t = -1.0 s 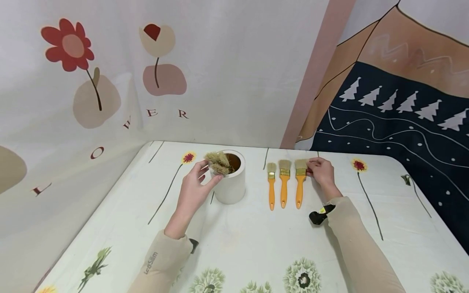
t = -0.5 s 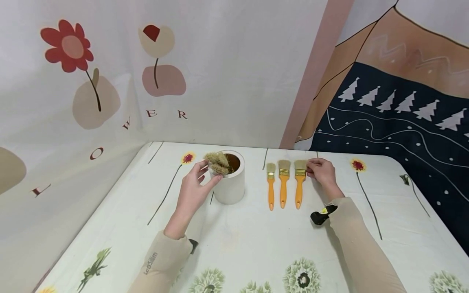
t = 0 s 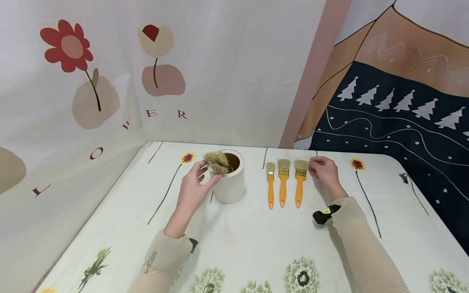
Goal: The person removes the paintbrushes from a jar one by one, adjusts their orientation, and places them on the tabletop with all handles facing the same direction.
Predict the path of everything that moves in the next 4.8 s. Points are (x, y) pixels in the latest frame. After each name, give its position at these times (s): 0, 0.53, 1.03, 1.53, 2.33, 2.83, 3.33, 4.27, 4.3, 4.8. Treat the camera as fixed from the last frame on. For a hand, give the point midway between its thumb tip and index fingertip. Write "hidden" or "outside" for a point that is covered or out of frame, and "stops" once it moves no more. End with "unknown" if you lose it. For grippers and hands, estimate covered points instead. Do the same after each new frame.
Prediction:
right hand: (305, 160) (305, 160) (303, 160) (299, 160) (293, 159) (287, 160) (280, 159) (260, 156) (260, 156) (248, 156)

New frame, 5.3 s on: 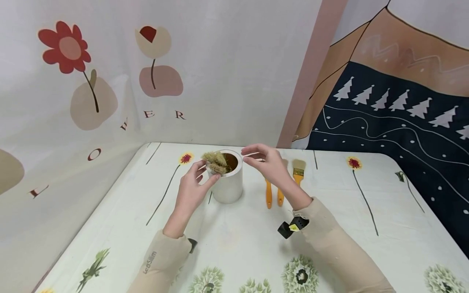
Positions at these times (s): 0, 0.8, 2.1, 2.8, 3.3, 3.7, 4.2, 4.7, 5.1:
orange-handled paintbrush: hidden (219, 164) (218, 163) (219, 164) (223, 166) (224, 164) (228, 160) (233, 154) (238, 148)
right hand: (236, 156) (219, 164) (214, 169) (216, 163) (219, 157) (222, 152) (229, 145) (237, 137) (244, 131)

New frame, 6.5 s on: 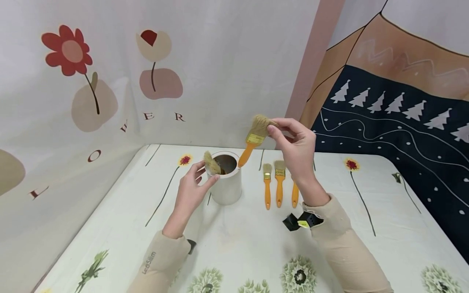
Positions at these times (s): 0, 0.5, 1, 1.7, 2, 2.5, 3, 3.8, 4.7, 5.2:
orange-handled paintbrush: (254, 141) (260, 141) (268, 142) (282, 149) (285, 150) (299, 153) (308, 161) (312, 175) (310, 182) (310, 183)
right hand: (264, 125) (273, 124) (281, 122) (293, 127) (300, 128) (311, 130) (317, 137) (317, 150) (315, 161) (313, 164)

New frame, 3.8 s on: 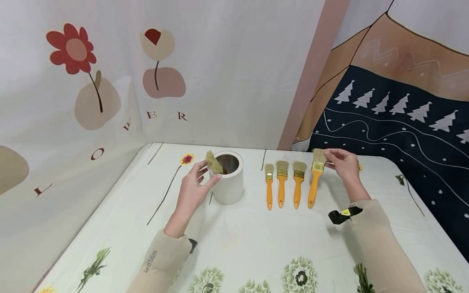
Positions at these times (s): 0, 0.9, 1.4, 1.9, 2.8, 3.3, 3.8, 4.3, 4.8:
right hand: (320, 151) (317, 161) (316, 165) (317, 164) (306, 154) (294, 152) (279, 151) (262, 151) (239, 155)

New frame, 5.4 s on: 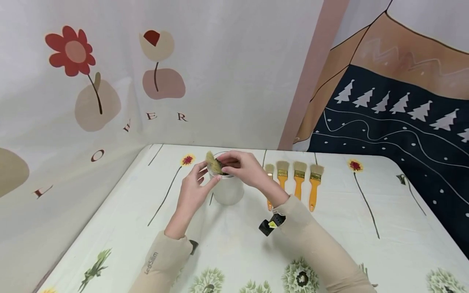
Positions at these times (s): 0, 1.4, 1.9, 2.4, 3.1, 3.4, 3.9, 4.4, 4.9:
orange-handled paintbrush: (215, 165) (218, 167) (218, 167) (220, 166) (225, 165) (227, 165) (232, 158) (241, 148) (257, 141)
right hand: (212, 165) (213, 170) (214, 169) (218, 167) (216, 160) (220, 157) (229, 143) (242, 131) (263, 120)

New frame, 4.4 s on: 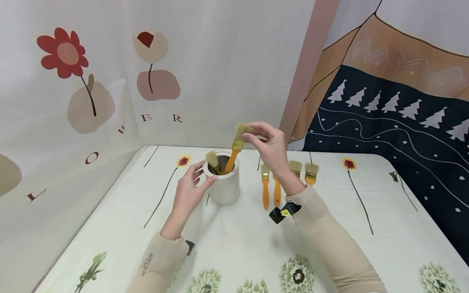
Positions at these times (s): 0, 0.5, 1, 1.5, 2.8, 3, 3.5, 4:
orange-handled paintbrush: (237, 148) (252, 141) (267, 143) (279, 146) (309, 154) (312, 155) (324, 160) (327, 166)
right hand: (237, 131) (257, 120) (273, 121) (284, 124) (315, 132) (318, 133) (328, 138) (331, 144)

